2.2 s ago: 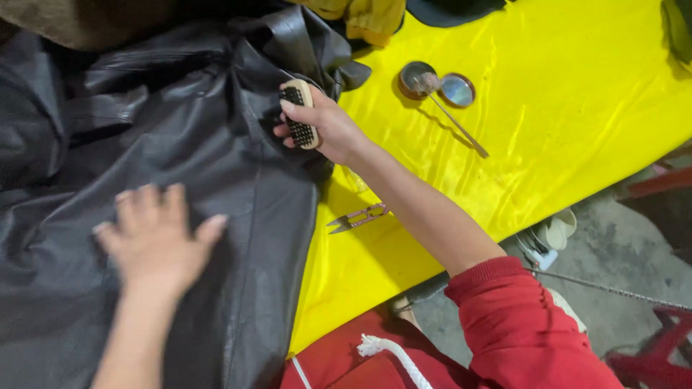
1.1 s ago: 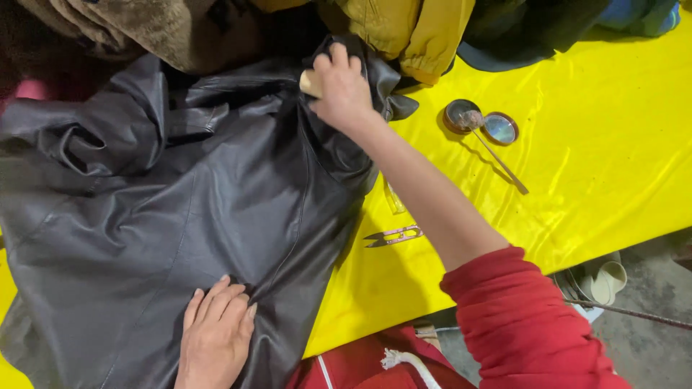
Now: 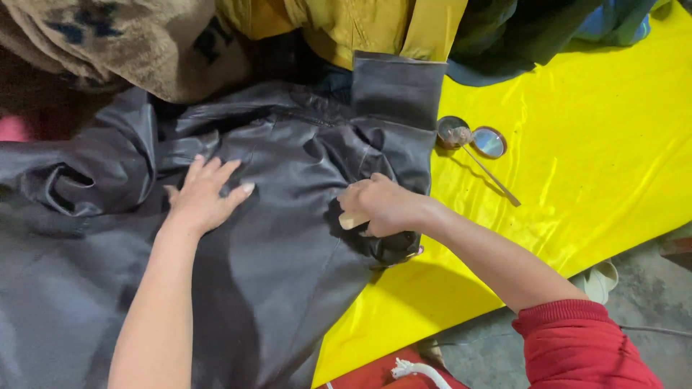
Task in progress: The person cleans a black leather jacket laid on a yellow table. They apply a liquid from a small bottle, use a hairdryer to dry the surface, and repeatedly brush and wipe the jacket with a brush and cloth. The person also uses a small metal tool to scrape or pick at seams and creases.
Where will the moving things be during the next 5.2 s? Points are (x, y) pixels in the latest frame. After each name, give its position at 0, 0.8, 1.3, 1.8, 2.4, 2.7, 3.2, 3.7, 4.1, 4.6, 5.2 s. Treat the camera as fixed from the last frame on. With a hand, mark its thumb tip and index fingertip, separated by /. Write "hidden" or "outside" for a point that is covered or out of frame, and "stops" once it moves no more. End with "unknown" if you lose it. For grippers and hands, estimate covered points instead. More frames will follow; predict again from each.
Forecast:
black leather jacket: (216, 221) (214, 231) (222, 239) (222, 239) (222, 239) (222, 239) (222, 239) (222, 239) (222, 239) (222, 239) (226, 244)
wooden brush with black bristles: (355, 218) (317, 145) (280, 163) (245, 193) (233, 170) (271, 142) (457, 194) (469, 214) stops
pink metal thread snips: (411, 254) (411, 254) (411, 254) (411, 254) (411, 254) (411, 254) (411, 254) (402, 267) (425, 299) (267, 217) (239, 177)
left hand: (246, 185)/(237, 159) (305, 303)/(296, 258) (274, 287)/(252, 243) (276, 291)/(255, 249) (277, 288)/(255, 245) (275, 296)/(254, 249) (271, 284)/(245, 244) (277, 291)/(251, 246) (255, 281)/(220, 239) (210, 227)/(192, 207) (208, 218)/(208, 223)
right hand: (367, 228)/(349, 204) (301, 159)/(306, 140) (267, 168)/(264, 148) (247, 189)/(243, 186) (228, 184)/(215, 170) (266, 154)/(255, 134) (458, 175)/(460, 170) (390, 264)/(421, 256) (448, 289)/(450, 291) (299, 217)/(277, 205) (251, 181)/(246, 178)

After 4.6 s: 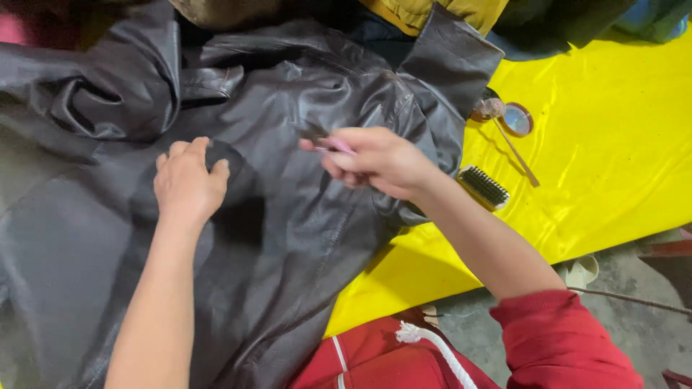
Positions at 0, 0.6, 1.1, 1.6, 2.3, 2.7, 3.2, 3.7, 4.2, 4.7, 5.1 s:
black leather jacket: (232, 194) (235, 191) (240, 182) (246, 186) (245, 185) (245, 185) (247, 183) (245, 184) (242, 188) (236, 195) (237, 196)
pink metal thread snips: (328, 142) (273, 121) (269, 138) (263, 145) (289, 114) (306, 115) (270, 127) (260, 149) (285, 117) (254, 152) (242, 161)
left hand: (225, 167)/(207, 145) (223, 159)/(221, 165) (217, 150)/(218, 150) (233, 152)/(242, 156) (229, 154)/(234, 158) (230, 157)/(233, 158) (233, 154)/(235, 156) (236, 153)/(237, 154) (229, 170)/(223, 165) (217, 167)/(219, 165) (219, 167)/(221, 169)
right hand: (334, 160)/(310, 147) (273, 125)/(267, 122) (267, 149)/(259, 128) (266, 153)/(255, 136) (280, 121)/(273, 116) (292, 106)/(285, 115) (272, 138)/(262, 114) (263, 159)/(254, 146) (280, 125)/(275, 114) (256, 165)/(248, 144) (249, 172)/(238, 156)

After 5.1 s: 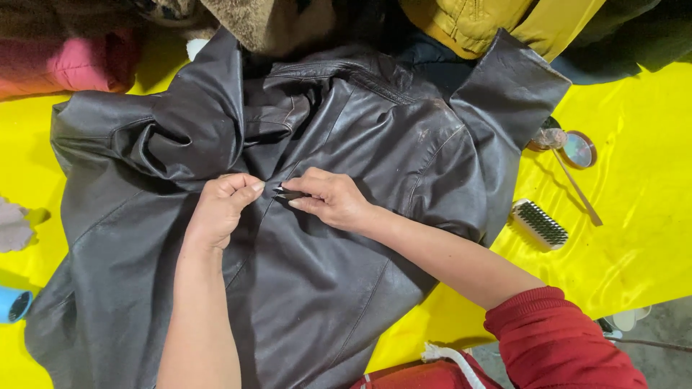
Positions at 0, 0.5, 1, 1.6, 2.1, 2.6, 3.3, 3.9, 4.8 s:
black leather jacket: (276, 216) (274, 216) (274, 217) (266, 226) (267, 223) (267, 220) (268, 212) (279, 192) (285, 191)
pink metal thread snips: (288, 192) (312, 179) (324, 180) (280, 205) (282, 204) (293, 216) (333, 188) (325, 150) (319, 154)
left hand: (262, 191)/(264, 192) (264, 187)/(265, 189) (263, 184)/(264, 185) (263, 181)/(262, 184) (261, 182)/(262, 186) (262, 181)/(262, 184) (298, 186)/(261, 160) (290, 159)/(289, 163) (277, 146)/(277, 149)
right hand: (293, 201)/(283, 186) (300, 187)/(286, 182) (303, 176)/(287, 164) (282, 214)/(275, 196) (282, 208)/(272, 199) (286, 211)/(270, 195) (330, 193)/(327, 190) (325, 156)/(325, 156) (316, 160)/(313, 154)

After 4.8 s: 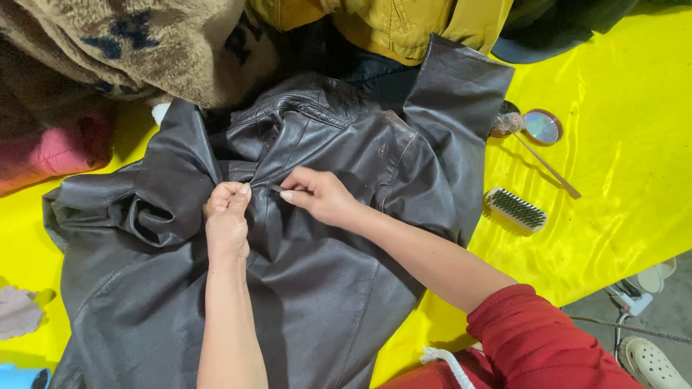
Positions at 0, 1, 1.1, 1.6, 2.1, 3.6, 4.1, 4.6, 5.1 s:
black leather jacket: (265, 227) (265, 224) (265, 224) (268, 223) (267, 225) (246, 244) (251, 250) stops
pink metal thread snips: (283, 189) (313, 156) (310, 162) (290, 184) (285, 184) (271, 267) (504, 155) (513, 195) (513, 195)
left hand: (249, 187)/(250, 190) (273, 186)/(270, 195) (267, 186)/(269, 191) (261, 183)/(262, 184) (263, 185)/(262, 186) (270, 297)/(227, 238) (315, 355)/(299, 300) (295, 313)/(264, 263) (288, 316)/(256, 263)
right hand: (281, 196)/(277, 190) (306, 164)/(302, 168) (305, 169)/(301, 175) (285, 194)/(280, 173) (284, 187)/(281, 178) (260, 270)/(264, 262) (490, 159)/(501, 157) (324, 267)/(307, 232) (433, 147)/(429, 123)

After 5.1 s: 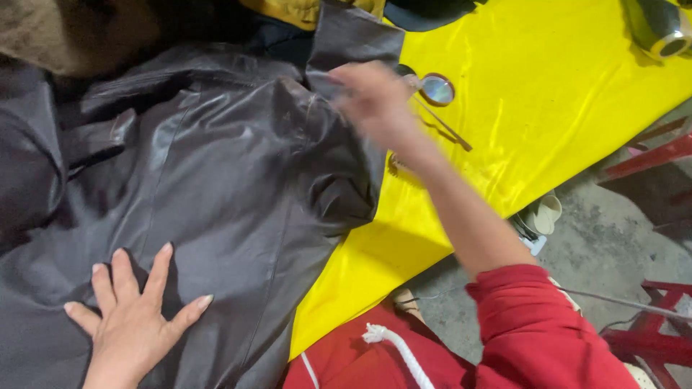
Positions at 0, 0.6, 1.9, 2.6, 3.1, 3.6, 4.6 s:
wooden-handled polish applicator: (440, 119) (405, 89) (237, 162) (212, 223) (225, 187) (254, 166) (422, 94)
left hand: (206, 300)/(163, 251) (209, 300)/(168, 252) (207, 316)/(175, 264) (209, 312)/(176, 264) (209, 311)/(178, 261) (212, 305)/(180, 257) (208, 299)/(174, 251)
right hand: (334, 108)/(326, 84) (420, 96)/(402, 76) (193, 166)/(177, 163) (170, 225)/(151, 231) (182, 202)/(162, 201) (216, 175)/(190, 174) (412, 102)/(411, 92)

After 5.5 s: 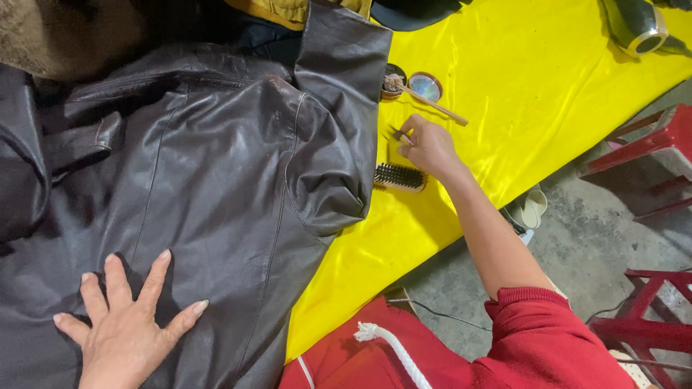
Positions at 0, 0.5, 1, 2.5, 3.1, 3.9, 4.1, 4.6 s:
pink metal thread snips: (404, 136) (374, 129) (349, 120) (409, 161) stops
small clear spray bottle: hidden hidden hidden (426, 105) (176, 200) (164, 145) (137, 137) (146, 153)
left hand: (202, 302)/(163, 254) (202, 305)/(156, 260) (202, 303)/(157, 260) (209, 304)/(172, 259) stops
right hand: (399, 149)/(402, 133) (354, 119)/(367, 123) (346, 118)/(344, 123) (414, 120)/(418, 112) (179, 217)/(131, 185) (178, 151)/(127, 133) (147, 161)/(94, 135) (165, 156)/(112, 140)

